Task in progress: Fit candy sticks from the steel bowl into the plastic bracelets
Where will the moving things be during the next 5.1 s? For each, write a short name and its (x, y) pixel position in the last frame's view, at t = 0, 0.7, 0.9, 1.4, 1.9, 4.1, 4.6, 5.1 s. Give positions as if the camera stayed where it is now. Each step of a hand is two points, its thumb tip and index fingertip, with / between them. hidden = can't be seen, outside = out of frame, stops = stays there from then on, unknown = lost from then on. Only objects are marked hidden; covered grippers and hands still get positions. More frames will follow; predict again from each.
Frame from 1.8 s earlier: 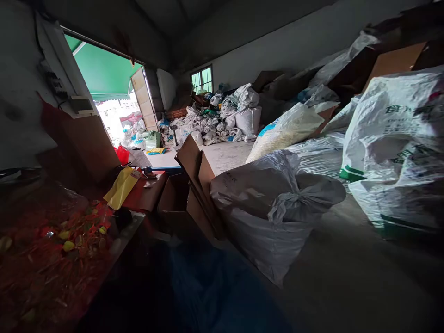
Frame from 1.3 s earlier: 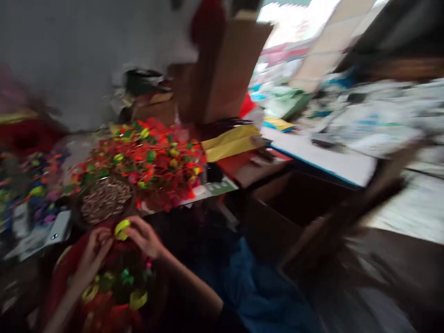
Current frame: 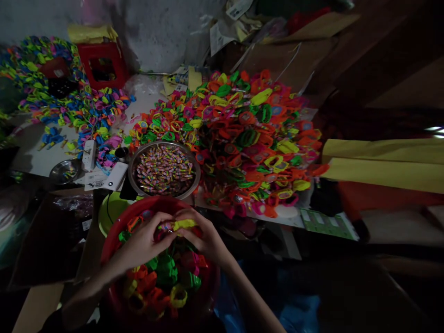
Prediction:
yellow plastic bracelet: (184, 225) (184, 216) (184, 216) (182, 216) (185, 216) hidden hidden hidden
green plastic bracelet: hidden hidden hidden hidden hidden hidden (174, 229) (178, 218)
small bunch of wrapped candy sticks: (165, 228) (165, 224) (165, 224) (166, 223) (165, 225) (169, 217) (158, 225) (162, 228)
left hand: (173, 234)/(174, 220) (171, 226)/(173, 222) (171, 228)/(173, 224) (170, 226)/(172, 222) (166, 224)/(169, 222) (168, 224)/(171, 220) (159, 226)/(162, 224) (170, 232)/(169, 224)
right hand: (178, 229)/(176, 221) (178, 227)/(171, 212) (176, 229)/(170, 219) (175, 228)/(170, 220) (175, 229)/(167, 221) (185, 265)/(173, 261) (175, 226)/(167, 222) (177, 221)/(175, 202)

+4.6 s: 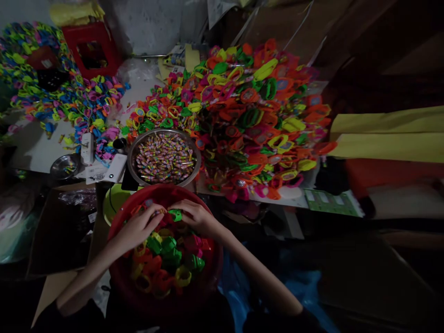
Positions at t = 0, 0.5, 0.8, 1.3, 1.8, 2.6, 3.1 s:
green plastic bracelet: (176, 216) (179, 205) (176, 207) (188, 210) (184, 212) (189, 212) hidden
small bunch of wrapped candy sticks: (160, 213) (163, 215) (160, 210) (165, 211) (169, 214) (175, 215) (174, 218)
left hand: (160, 214)/(164, 212) (171, 219)/(170, 211) (166, 213)/(168, 207) (167, 214)/(169, 209) (169, 218)/(172, 212) (176, 218)/(176, 217) (174, 221)/(175, 223)
right hand: (177, 213)/(169, 210) (178, 208)/(175, 189) (173, 217)/(171, 206) (175, 213)/(172, 200) (179, 213)/(175, 204) (180, 209)/(189, 208) (182, 217)/(178, 211)

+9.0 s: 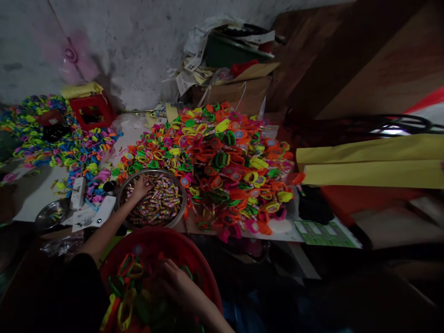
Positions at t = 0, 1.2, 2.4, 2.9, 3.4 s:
left hand: (152, 185)/(150, 179) (154, 191)/(150, 189) (150, 197)/(146, 195) (150, 200)/(155, 189) (152, 207)/(159, 201)
right hand: (160, 281)/(154, 274) (159, 285)/(156, 283) stops

